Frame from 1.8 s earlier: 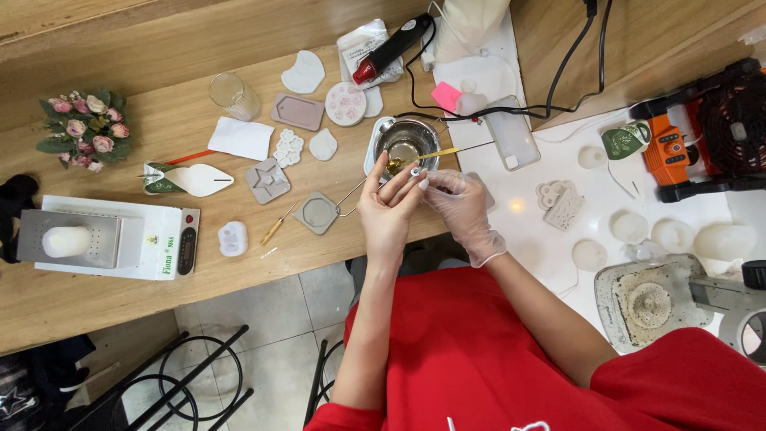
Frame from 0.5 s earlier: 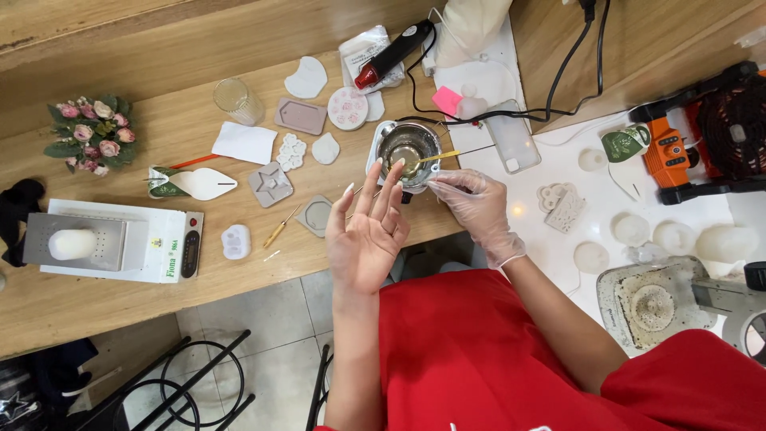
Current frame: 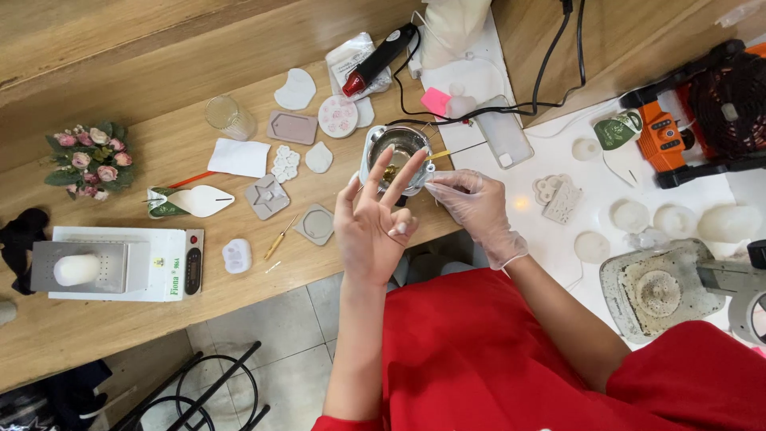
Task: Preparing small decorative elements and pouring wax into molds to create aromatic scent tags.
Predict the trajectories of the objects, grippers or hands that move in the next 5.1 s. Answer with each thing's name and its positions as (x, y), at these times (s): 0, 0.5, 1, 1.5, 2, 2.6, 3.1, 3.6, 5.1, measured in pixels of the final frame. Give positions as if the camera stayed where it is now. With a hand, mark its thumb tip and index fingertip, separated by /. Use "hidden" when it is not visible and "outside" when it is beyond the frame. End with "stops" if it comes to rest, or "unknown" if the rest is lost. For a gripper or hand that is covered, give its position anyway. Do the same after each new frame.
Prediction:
candle wick with metal tab: (425, 182) (423, 183) (421, 189) (421, 191) (421, 193) (423, 195) (423, 197) (436, 201) (447, 221)
left hand: (354, 178)/(387, 147) (359, 181)/(396, 148) (360, 185)/(396, 152) (363, 189)/(396, 154) (362, 189)/(396, 154) (364, 192)/(397, 156) (360, 198)/(394, 160) (340, 214)/(376, 173) (368, 230)/(415, 199)
right hand: (429, 192)/(436, 180) (426, 191)/(435, 178) (423, 198)/(432, 184) (423, 201)/(432, 187) (422, 203)/(431, 188) (421, 202)/(429, 187) (422, 204)/(432, 189) (431, 208)/(440, 195) (444, 224)/(451, 213)

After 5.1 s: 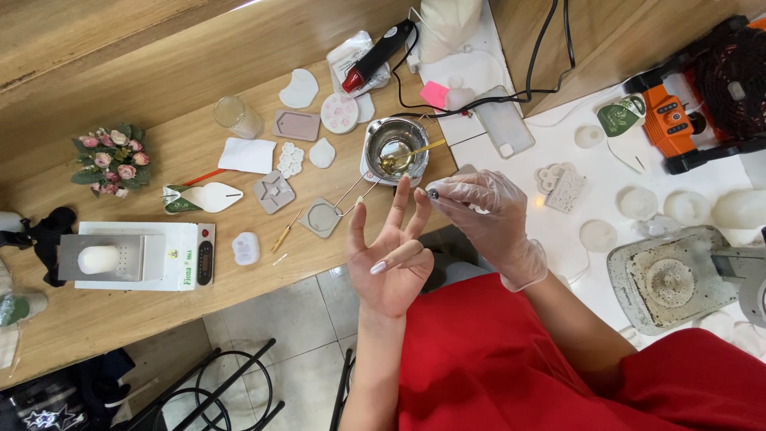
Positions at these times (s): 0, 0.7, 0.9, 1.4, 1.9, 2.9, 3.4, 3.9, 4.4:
candle wick with metal tab: (434, 198) (437, 208) (438, 213) (433, 203) (421, 199) (443, 153) (439, 149) stops
left hand: (358, 207)/(403, 176) (349, 213)/(386, 185) (347, 214)/(379, 189) (342, 213)/(368, 194) (335, 210)/(360, 192) (348, 180)/(360, 163) (351, 171)/(366, 153) (377, 165)/(386, 144) (337, 152)/(373, 125)
right hand: (432, 200)/(438, 189) (429, 219)/(436, 206) (428, 217)/(436, 204) (426, 205)/(428, 194) (420, 201)/(417, 193) (434, 158)/(443, 152) (436, 150)/(440, 142) (440, 144)/(446, 145) (439, 158)/(444, 148)

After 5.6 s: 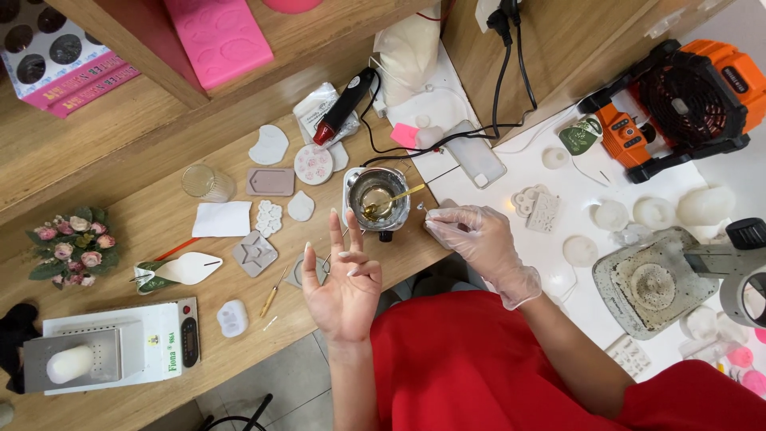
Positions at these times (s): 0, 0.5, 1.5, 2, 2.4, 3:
candle wick with metal tab: (425, 218) (424, 225) (409, 233) (432, 227) (491, 232) (552, 300)
left hand: (307, 250)/(330, 215) (310, 248)/(334, 221) (322, 269)/(349, 222) (399, 263)/(392, 231) (513, 253)/(500, 224) (559, 316)/(569, 306)
right hand: (432, 229)/(434, 220) (429, 237)/(435, 227) (411, 245)/(415, 233) (439, 243)/(437, 231) (493, 249)/(488, 238) (526, 320)/(529, 310)

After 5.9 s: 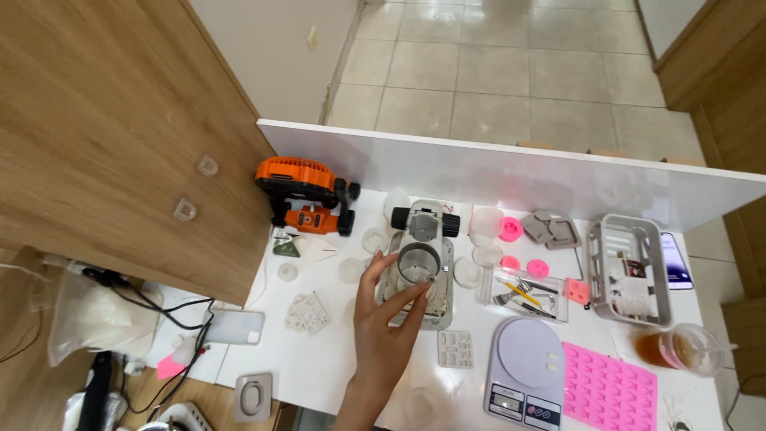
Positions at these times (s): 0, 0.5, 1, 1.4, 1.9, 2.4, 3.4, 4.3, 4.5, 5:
candle wick with metal tab: (429, 285) (434, 259) (478, 317) (494, 363) (483, 366) (519, 370) (525, 392) (541, 387) (549, 392) (561, 414)
left hand: (427, 293)/(430, 282) (435, 264)/(435, 253) (481, 329)/(476, 322) (496, 368)/(489, 360) (486, 384)/(483, 370) (527, 387)/(519, 375) (533, 404)/(526, 394) (563, 411)/(554, 401) (566, 415)/(558, 405) (565, 423)/(568, 421)

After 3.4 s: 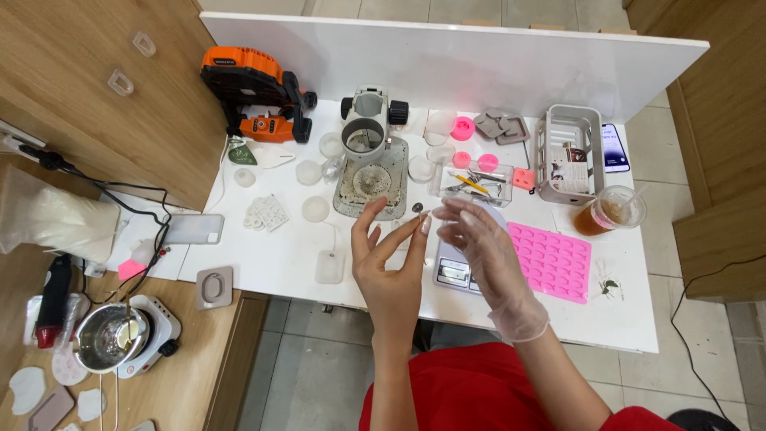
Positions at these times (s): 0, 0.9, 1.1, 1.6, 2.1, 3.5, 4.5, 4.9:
candle wick with metal tab: (425, 212) (442, 211) (448, 213) (453, 224) (446, 233) (447, 238) (443, 247) (440, 241)
left hand: (431, 222)/(426, 214) (455, 222)/(447, 213) (458, 225)/(450, 216) (454, 228)/(453, 219) (455, 237)/(457, 221) (457, 242)/(457, 226) (436, 234)/(439, 221) (442, 237)/(451, 226)
right hand: (464, 213)/(444, 196) (460, 225)/(440, 213) (461, 226)/(440, 221) (475, 224)/(450, 215) (456, 260)/(482, 209) (462, 255)/(480, 213) (458, 263)/(447, 263) (456, 277)/(444, 274)

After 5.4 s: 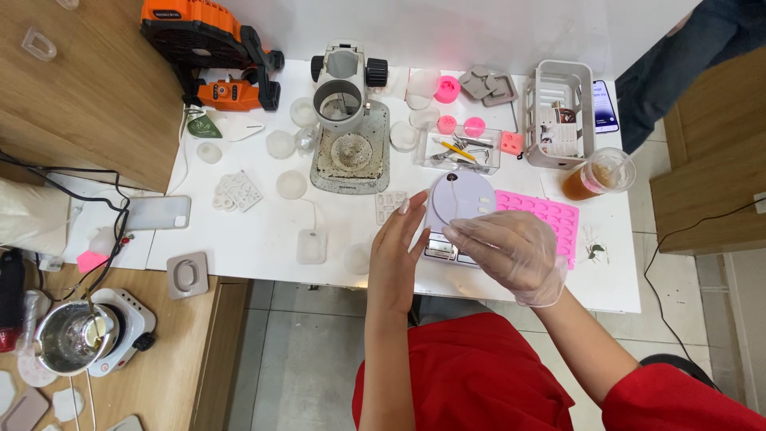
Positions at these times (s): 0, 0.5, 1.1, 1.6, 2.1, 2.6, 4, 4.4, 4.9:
candle wick with metal tab: (455, 201) (489, 183) (448, 205) (451, 198) (452, 194) (454, 187) stops
yellow sculpting tool with white tips: (458, 151) (458, 151) (458, 151) (458, 151) (458, 151) (458, 151) (530, 144) (560, 176) (595, 194)
left hand: (406, 204)/(421, 194) (359, 214)/(382, 195) (342, 219)/(366, 197) (331, 218)/(358, 184) (330, 233)/(357, 193) (348, 236)/(363, 201) (376, 221)/(406, 180) (393, 223)/(439, 175) (397, 234)/(446, 184)
right hand: (464, 240)/(451, 236) (508, 173)/(517, 171) (451, 191)/(459, 184) (452, 191)/(458, 185) (422, 197)/(408, 180) (397, 224)/(396, 210) (532, 143)/(518, 133) (541, 174)/(535, 156) (540, 192)/(556, 178)

